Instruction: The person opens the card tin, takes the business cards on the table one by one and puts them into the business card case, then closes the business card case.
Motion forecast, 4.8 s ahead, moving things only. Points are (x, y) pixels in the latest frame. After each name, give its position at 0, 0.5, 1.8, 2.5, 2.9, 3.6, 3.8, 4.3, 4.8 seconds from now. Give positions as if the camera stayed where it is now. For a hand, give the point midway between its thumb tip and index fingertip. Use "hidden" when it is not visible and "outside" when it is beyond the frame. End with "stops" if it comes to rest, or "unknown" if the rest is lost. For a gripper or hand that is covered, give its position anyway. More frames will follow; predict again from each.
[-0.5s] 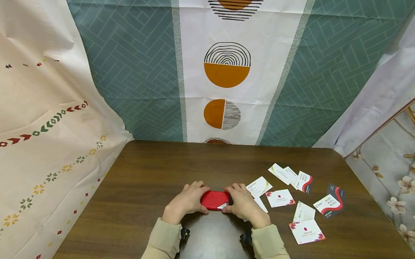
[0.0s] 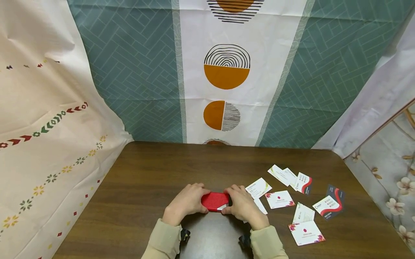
left hand: (208, 203) (207, 202) (207, 195) (206, 189) (205, 186) (206, 181) (205, 180) (207, 180) (208, 187)

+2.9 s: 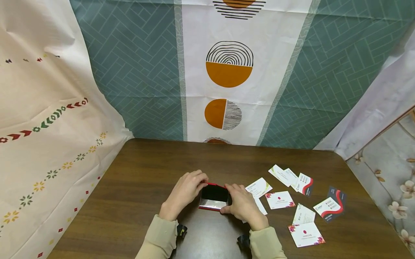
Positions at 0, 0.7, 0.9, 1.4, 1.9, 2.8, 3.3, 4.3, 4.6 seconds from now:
white business card with yellow-green trim: (261, 206) (261, 206) (261, 206) (261, 206) (261, 206) (261, 206) (261, 206) (250, 210) (252, 211)
left hand: (205, 185) (206, 180) (205, 179) (207, 179) (207, 186) (207, 196) unknown
right hand: (221, 199) (221, 197) (221, 197) (222, 196) (222, 197) (223, 198) (244, 193) (251, 212) (253, 211)

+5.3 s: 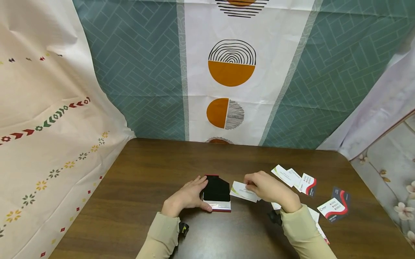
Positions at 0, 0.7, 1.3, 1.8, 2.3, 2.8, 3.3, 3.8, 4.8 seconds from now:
white business card with yellow-green trim: (244, 191) (224, 178) (219, 184) (218, 189) (217, 194) (218, 198) stops
right hand: (246, 189) (225, 175) (219, 180) (216, 185) (216, 189) (217, 195) (216, 198) (218, 195) (262, 187)

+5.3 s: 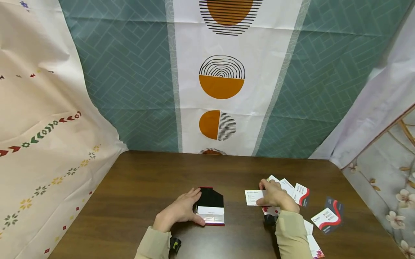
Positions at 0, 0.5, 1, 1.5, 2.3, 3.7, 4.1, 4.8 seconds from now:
white business card with yellow-green trim: (258, 198) (258, 198) (255, 188) (241, 184) (218, 190) (210, 209) (210, 211) (210, 213)
right hand: (258, 198) (262, 194) (260, 186) (246, 181) (222, 187) (214, 205) (213, 208) (214, 211)

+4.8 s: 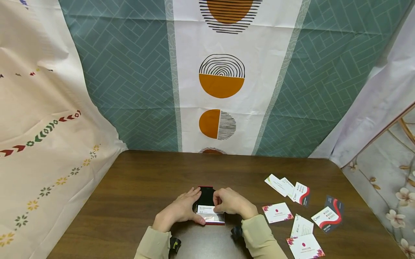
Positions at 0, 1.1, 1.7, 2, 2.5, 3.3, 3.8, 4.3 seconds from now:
white business card with yellow-green trim: (276, 185) (276, 185) (276, 185) (276, 185) (276, 185) (276, 185) (269, 180) (253, 178)
right hand: (214, 210) (224, 199) (251, 187) (262, 182) (279, 182) (283, 188) (276, 181) (260, 177)

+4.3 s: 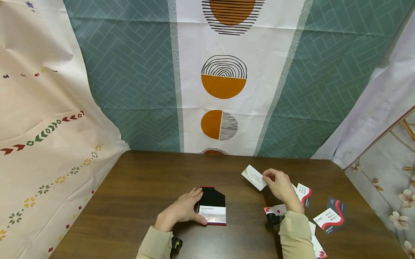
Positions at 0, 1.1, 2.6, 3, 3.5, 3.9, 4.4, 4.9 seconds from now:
white business card with yellow-green trim: (255, 178) (212, 197) (212, 211) stops
right hand: (262, 178) (219, 193) (217, 206) (218, 208) (217, 209) (217, 200) (253, 188) (288, 187)

